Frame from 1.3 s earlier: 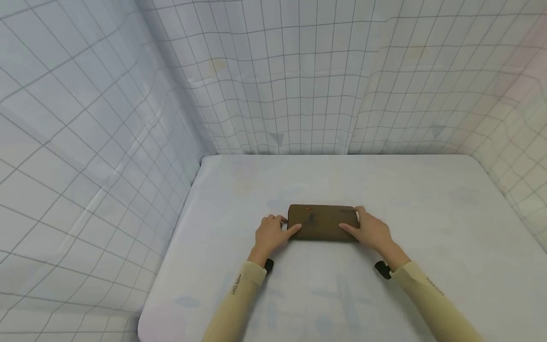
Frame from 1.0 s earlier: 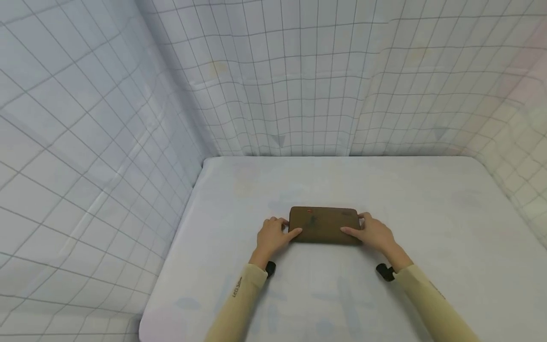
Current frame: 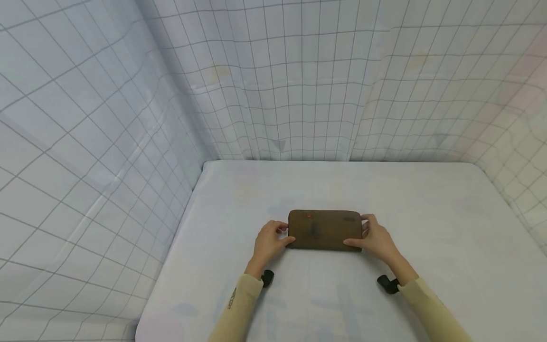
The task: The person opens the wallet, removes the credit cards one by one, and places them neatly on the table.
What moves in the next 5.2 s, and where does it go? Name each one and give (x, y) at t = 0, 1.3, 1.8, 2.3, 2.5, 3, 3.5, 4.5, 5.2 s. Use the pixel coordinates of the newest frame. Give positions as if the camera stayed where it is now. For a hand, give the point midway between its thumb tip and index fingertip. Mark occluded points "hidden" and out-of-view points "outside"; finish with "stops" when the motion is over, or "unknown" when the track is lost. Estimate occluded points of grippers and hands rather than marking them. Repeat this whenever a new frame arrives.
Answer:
left hand: (283, 233) (273, 234) (275, 240) (274, 243) (273, 244) (270, 245) (271, 245) (271, 236) (272, 231)

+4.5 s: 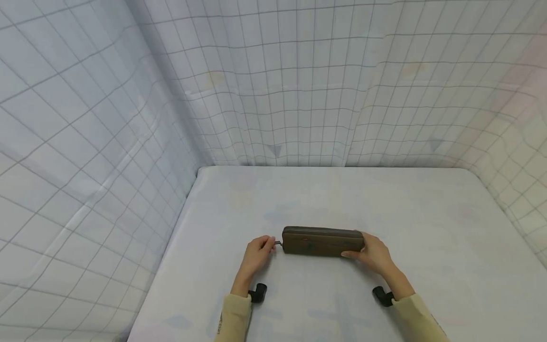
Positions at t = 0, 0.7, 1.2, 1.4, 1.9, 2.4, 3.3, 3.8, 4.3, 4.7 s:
left hand: (266, 243) (266, 238) (266, 234) (265, 231) (271, 233) (275, 234) (281, 232) (292, 232) (316, 234) (325, 235)

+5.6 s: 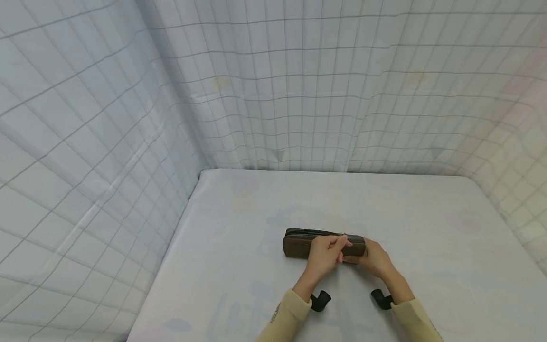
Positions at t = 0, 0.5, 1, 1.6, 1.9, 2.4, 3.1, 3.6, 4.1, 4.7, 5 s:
left hand: (340, 240) (334, 244) (333, 246) (329, 266) (307, 270) (284, 231) (293, 246) stops
right hand: (339, 252) (339, 252) (339, 252) (339, 252) (338, 252) (338, 252) (338, 251) (335, 244) (326, 241) (341, 236) (344, 236)

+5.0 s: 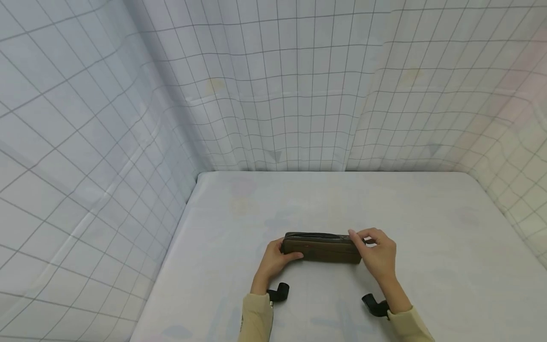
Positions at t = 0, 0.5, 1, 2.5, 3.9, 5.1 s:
right hand: (344, 236) (353, 237) (360, 240) (359, 257) (362, 265) (342, 234)

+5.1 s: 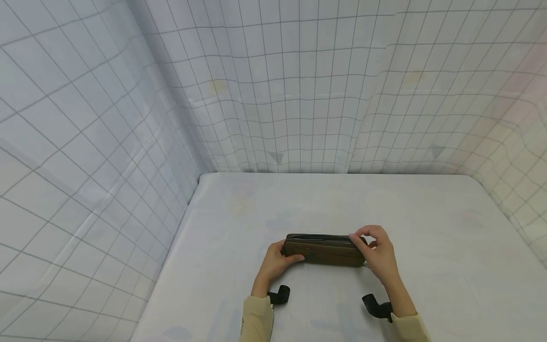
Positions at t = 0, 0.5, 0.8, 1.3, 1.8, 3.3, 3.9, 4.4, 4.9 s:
left hand: (295, 252) (295, 252) (295, 251) (284, 239) stops
right hand: (344, 236) (341, 240) (340, 241) (341, 241) (340, 241) (347, 246) (349, 254) (349, 253) (349, 238)

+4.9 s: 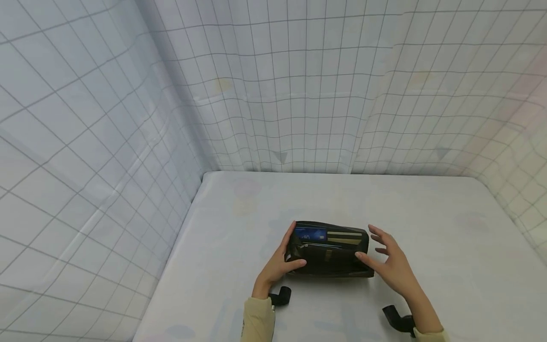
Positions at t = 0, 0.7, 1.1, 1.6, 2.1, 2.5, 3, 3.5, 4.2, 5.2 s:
right hand: (354, 239) (318, 228) (314, 228) (316, 227) (315, 227) (315, 228) (316, 229) (316, 230) (316, 228) (315, 224)

